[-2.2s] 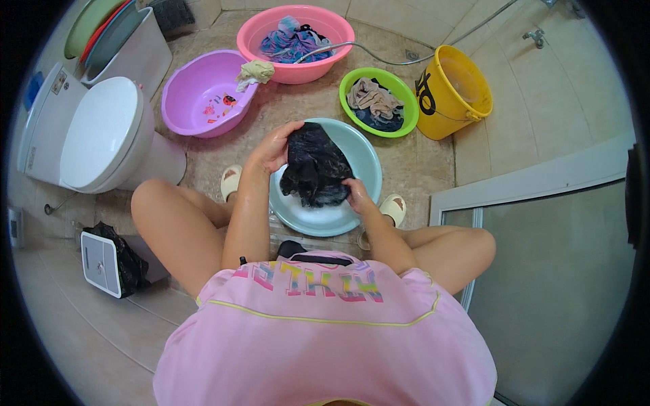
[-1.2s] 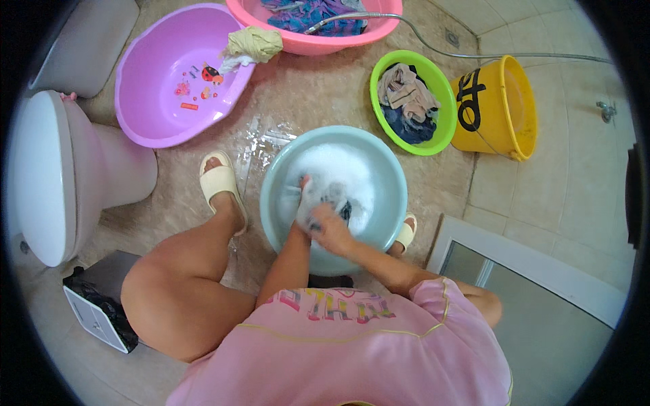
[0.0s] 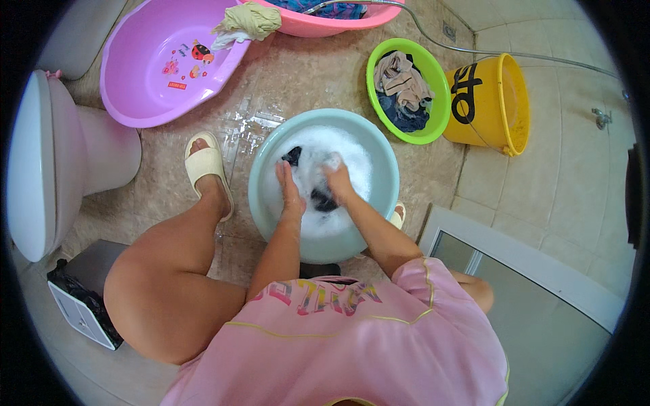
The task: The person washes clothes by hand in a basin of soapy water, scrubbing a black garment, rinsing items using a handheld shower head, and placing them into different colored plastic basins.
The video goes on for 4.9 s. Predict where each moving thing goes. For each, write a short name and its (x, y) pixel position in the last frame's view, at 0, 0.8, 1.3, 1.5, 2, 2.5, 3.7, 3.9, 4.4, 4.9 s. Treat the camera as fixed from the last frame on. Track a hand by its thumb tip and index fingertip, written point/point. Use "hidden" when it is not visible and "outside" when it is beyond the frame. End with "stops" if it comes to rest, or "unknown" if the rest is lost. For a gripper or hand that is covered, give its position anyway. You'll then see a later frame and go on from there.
black garment: (317, 187) (331, 179) (316, 184) (311, 187) (337, 187) (312, 175) (327, 184) (323, 198) (318, 192) (332, 189)
left hand: (293, 162)/(290, 160) (309, 157)/(308, 156) (300, 158)/(305, 157) (307, 163)/(319, 164) (328, 163)/(330, 164) (314, 189)/(305, 176) (304, 171)/(295, 163) (294, 181)/(288, 176) (292, 170)/(284, 170) (319, 170)/(331, 172)
right hand: (325, 173)/(325, 165) (348, 157)/(357, 156) (312, 189)/(315, 176) (301, 204)/(307, 192) (350, 172)/(351, 174) (331, 178)/(333, 164) (350, 161)/(358, 156) (318, 183)/(322, 176) (330, 176)/(333, 167) (334, 168)/(340, 169)

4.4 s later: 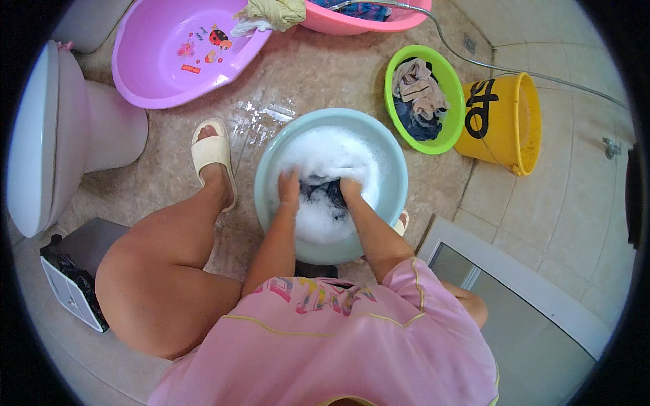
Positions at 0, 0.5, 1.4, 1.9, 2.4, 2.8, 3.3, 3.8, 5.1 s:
black garment: (322, 193) (336, 190) (335, 183) (331, 183) (339, 170) (331, 175) (329, 182) (342, 179) (341, 182)
left hand: (297, 168)/(289, 167) (324, 171)/(336, 173) (306, 167)/(299, 168) (326, 174)/(337, 176) (321, 153)/(314, 135) (301, 168)/(292, 167) (317, 168)/(331, 164) (326, 157)/(321, 148) (321, 163)/(331, 163)
right hand: (335, 177)/(339, 168) (340, 169)/(346, 172) (340, 160)/(343, 156) (335, 178)/(339, 183) (361, 174)/(372, 172) (339, 170)/(345, 160) (326, 189)/(332, 186) (355, 164)/(361, 167) (356, 161)/(354, 170)

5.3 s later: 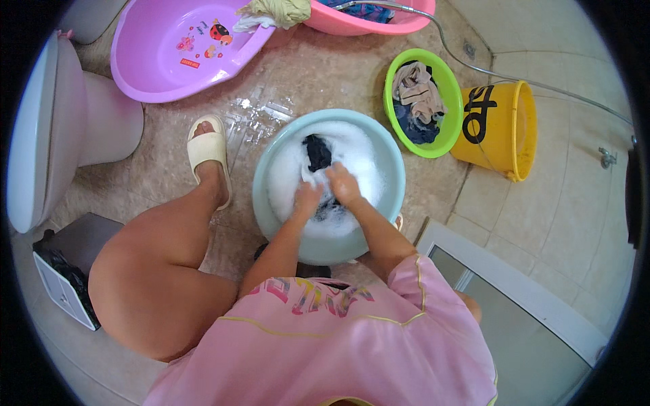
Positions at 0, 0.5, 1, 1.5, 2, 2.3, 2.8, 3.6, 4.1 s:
black garment: (320, 171) (326, 201) (323, 183) (317, 170) (315, 186) (325, 182) (322, 182) (325, 188) (318, 170)
left hand: (312, 186)/(300, 175) (304, 158)/(298, 160) (320, 173)/(329, 176) (283, 156)/(293, 157) (311, 157)/(326, 163) (321, 165)/(328, 169) (317, 205)/(311, 203) (318, 167)/(326, 170) (302, 154)/(304, 153)
right hand: (329, 175)/(328, 168) (335, 184)/(336, 174) (323, 189)/(326, 193) (334, 180)/(333, 171) (300, 212)/(305, 206) (322, 190)/(325, 191) (328, 189)/(333, 172) (327, 182)/(331, 187) (341, 175)/(347, 176)

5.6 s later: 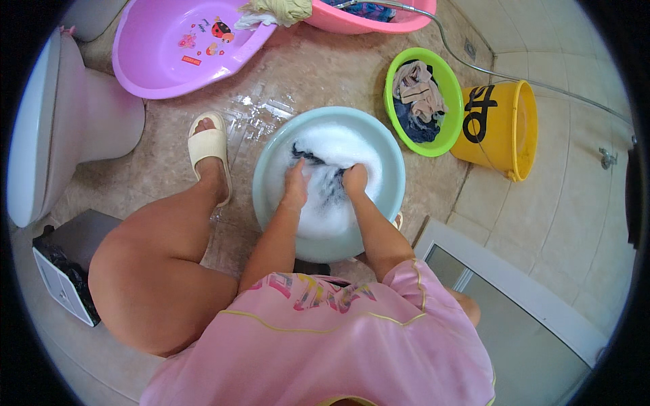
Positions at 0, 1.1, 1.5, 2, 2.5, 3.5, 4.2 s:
black garment: (325, 177) (314, 172) (323, 179) (317, 182) (327, 179) (353, 172) (329, 181)
left hand: (305, 157)/(305, 156) (305, 159)/(307, 161) (319, 165)/(326, 168) (323, 168)/(335, 169) (304, 153)/(298, 162) (331, 163)/(328, 163) (322, 147)/(317, 129)
right hand: (346, 170)/(347, 169) (334, 178)/(337, 175) (324, 186)/(330, 179) (321, 187)/(324, 188) (342, 177)/(344, 169) (383, 166)/(369, 164) (329, 201)/(334, 195)

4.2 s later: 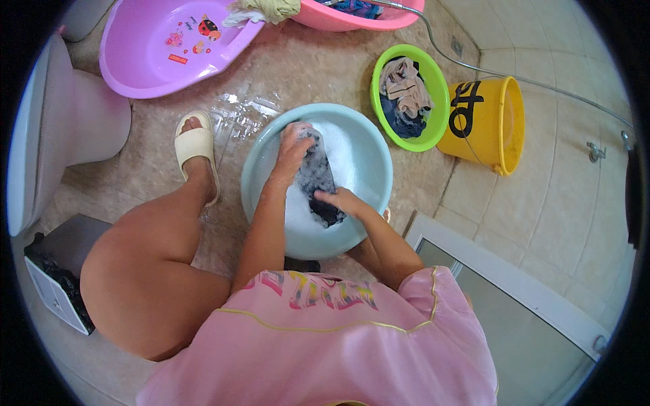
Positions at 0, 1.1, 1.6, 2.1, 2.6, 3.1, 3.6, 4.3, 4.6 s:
black garment: (318, 178) (310, 180) (315, 162) (317, 182) (322, 174) (327, 165) (326, 176) (321, 180) (306, 180)
left hand: (311, 143)/(305, 125) (315, 164)/(324, 170) (300, 156)/(286, 148) (316, 162)/(329, 169) (322, 156)/(329, 163) (316, 162)/(293, 164) (321, 162)/(332, 164) (321, 183)/(322, 178) (284, 146)/(301, 152)
right hand: (318, 198)/(323, 192) (312, 194)/(312, 199) (323, 176)/(328, 176) (298, 195)/(304, 182) (322, 172)/(324, 179) (334, 172)/(336, 170) (331, 169)/(327, 177) (328, 169)/(328, 156) (300, 185)/(307, 177)

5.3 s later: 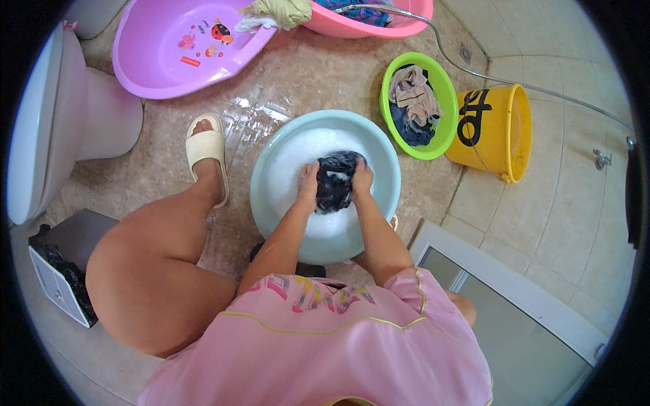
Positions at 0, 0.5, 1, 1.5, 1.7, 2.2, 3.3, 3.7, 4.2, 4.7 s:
black garment: (336, 182) (317, 186) (329, 182) (318, 163) (319, 172) (328, 172) (327, 181) (320, 176) (321, 179) (324, 191)
left hand: (315, 164)/(317, 166) (305, 155)/(310, 160) (323, 167)/(332, 174) (306, 158)/(293, 159) (309, 172)/(293, 169) (324, 171)/(331, 178) (312, 169)/(325, 175) (321, 172)/(330, 172) (312, 174)/(303, 173) (318, 160)/(337, 163)
right hand: (354, 160)/(352, 163) (331, 176)/(333, 170) (329, 188)/(329, 190) (334, 182)/(345, 170) (342, 190)/(350, 177) (326, 171)/(331, 175) (318, 194)/(328, 179) (326, 182)/(332, 180) (329, 189)/(343, 178) (310, 213)/(316, 203)

